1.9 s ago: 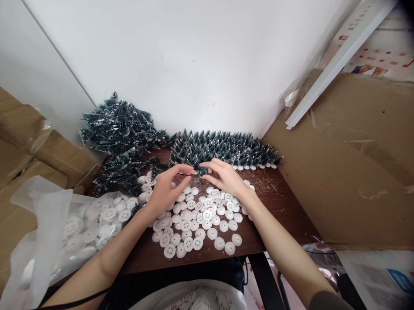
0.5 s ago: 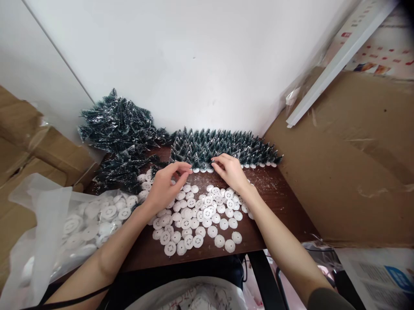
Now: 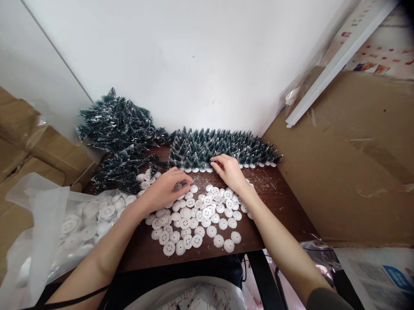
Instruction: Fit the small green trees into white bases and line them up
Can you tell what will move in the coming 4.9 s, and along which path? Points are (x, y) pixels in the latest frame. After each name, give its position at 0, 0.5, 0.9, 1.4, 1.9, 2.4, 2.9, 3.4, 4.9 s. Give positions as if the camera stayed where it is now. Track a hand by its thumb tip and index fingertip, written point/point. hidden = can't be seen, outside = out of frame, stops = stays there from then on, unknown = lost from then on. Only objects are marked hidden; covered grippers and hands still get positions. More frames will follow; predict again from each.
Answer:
left hand: (191, 187)/(193, 186) (195, 192)/(198, 190) (195, 191)/(199, 192) (194, 193)/(199, 193) (192, 190)/(200, 190) (162, 165)/(167, 159) (161, 168)/(164, 159) (161, 165)/(161, 157) (161, 160)/(163, 160)
right hand: (212, 163)/(209, 162) (213, 160)/(213, 157) (204, 191)/(209, 188) (206, 190)/(203, 187) (201, 193)/(201, 189) (202, 195)/(196, 197) (201, 196)/(193, 197) (197, 196)/(194, 192) (197, 196)/(194, 193)

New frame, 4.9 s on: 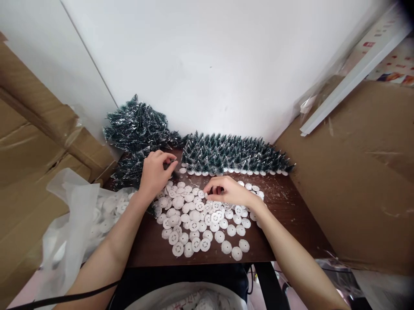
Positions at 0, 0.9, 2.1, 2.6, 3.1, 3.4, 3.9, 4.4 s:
small green tree: (170, 168) (176, 175) (176, 175) (179, 171) (178, 171) (177, 174) (181, 181) (181, 182)
left hand: (175, 161)/(176, 161) (176, 161)/(177, 163) (176, 162)/(177, 164) (182, 164)/(185, 160) (183, 165)/(183, 163) (181, 166)/(183, 159) (175, 181)/(188, 182) (176, 183)/(188, 185)

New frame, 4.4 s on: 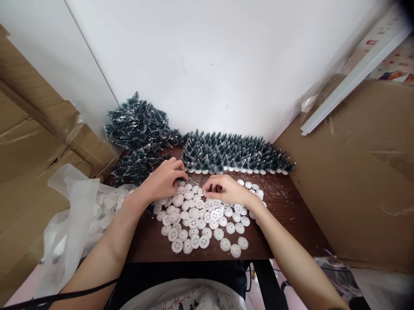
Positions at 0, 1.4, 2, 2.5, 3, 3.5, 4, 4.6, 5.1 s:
round white base: (204, 191) (204, 175) (203, 181) (208, 181) (228, 177) (227, 176) (226, 173) (226, 173) hidden
small green tree: (181, 179) (197, 169) (202, 172) (210, 173) (229, 170) (228, 168) (228, 166) stops
left hand: (176, 181)/(188, 182) (197, 172)/(197, 165) (202, 178)/(193, 157) (205, 181)/(199, 161) (199, 174)/(200, 161) (199, 173)/(201, 163) (202, 184)/(206, 183) (203, 193)/(207, 192) (202, 188)/(208, 187)
right hand: (205, 196)/(202, 193) (207, 176)/(205, 169) (202, 186)/(206, 157) (207, 186)/(206, 167) (226, 179)/(225, 166) (227, 172)/(226, 166) (227, 169)/(226, 165) (229, 164)/(228, 157) (211, 188)/(211, 184)

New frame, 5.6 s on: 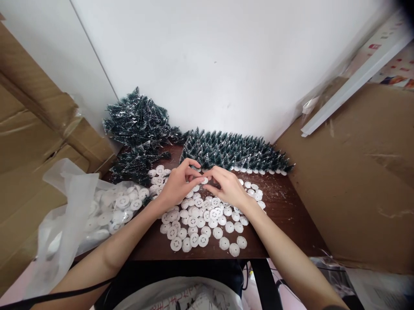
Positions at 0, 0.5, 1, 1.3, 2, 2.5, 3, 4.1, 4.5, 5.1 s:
small green tree: (164, 156) (167, 161) (173, 173) (173, 173) (201, 178) (198, 174) (201, 176) (206, 175) stops
left hand: (205, 178)/(200, 170) (168, 150)/(181, 168) (173, 154)/(176, 166) (183, 176)/(177, 172) (205, 181)/(203, 177) (201, 176)/(201, 172) (202, 179)/(206, 175) (206, 181)/(208, 161) (205, 178)/(202, 161) (207, 179)/(197, 151)
right hand: (204, 184)/(204, 180) (205, 185)/(204, 180) (205, 186)/(204, 181) (206, 184)/(206, 179) (204, 184)/(204, 180) (204, 184)/(204, 179) (203, 187)/(206, 184) (204, 184)/(208, 182) (204, 184)/(204, 169) (204, 184)/(199, 165)

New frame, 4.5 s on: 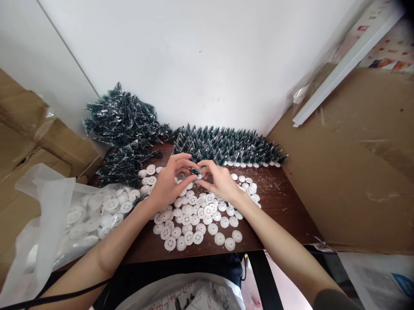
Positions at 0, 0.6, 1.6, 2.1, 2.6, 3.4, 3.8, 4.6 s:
round white base: (199, 176) (199, 178) (233, 166) (229, 170) (227, 168) stops
small green tree: (195, 171) (197, 173) (235, 159) (232, 163) (229, 160) stops
left hand: (197, 176)/(192, 158) (198, 177)/(186, 148) (195, 174)/(188, 149) (196, 175)/(192, 151) (196, 176)/(192, 153) (192, 172)/(194, 158) (163, 158)/(164, 145) (153, 164)/(155, 152)
right hand: (197, 182)/(195, 167) (196, 182)/(189, 163) (232, 169)/(233, 154) (228, 168)/(231, 162) (229, 163)/(228, 160) (228, 164)/(227, 159) (224, 160)/(218, 161) (198, 189)/(186, 190)

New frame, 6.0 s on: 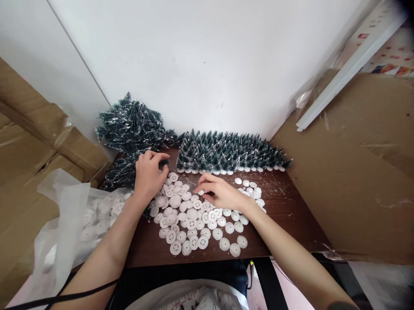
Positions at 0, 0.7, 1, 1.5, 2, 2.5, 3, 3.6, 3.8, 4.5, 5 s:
round white base: (201, 192) (200, 191) (200, 191) (207, 170) (206, 171) (206, 171) (205, 171) (211, 177) (215, 181) (228, 187) (214, 165)
small green tree: (164, 163) (170, 156) (178, 160) (190, 168) (191, 170) (192, 170) (194, 173) (187, 166) (190, 161) (201, 152) (203, 157)
left hand: (165, 164)/(169, 158) (174, 161)/(177, 152) (184, 166)/(186, 156) (195, 175)/(196, 167) (195, 175)/(198, 168) (193, 173)/(198, 167) (193, 173)/(201, 171) (184, 167)/(194, 164) (184, 166)/(194, 164) (186, 169)/(196, 165) (190, 170)/(198, 163)
right hand: (204, 195)/(194, 196) (201, 193)/(194, 194) (199, 197)/(193, 193) (206, 174)/(207, 165) (207, 173)/(205, 166) (207, 173)/(205, 166) (205, 176)/(204, 169) (214, 177)/(206, 171) (221, 181)/(210, 177) (237, 187)/(220, 182) (217, 164)/(213, 159)

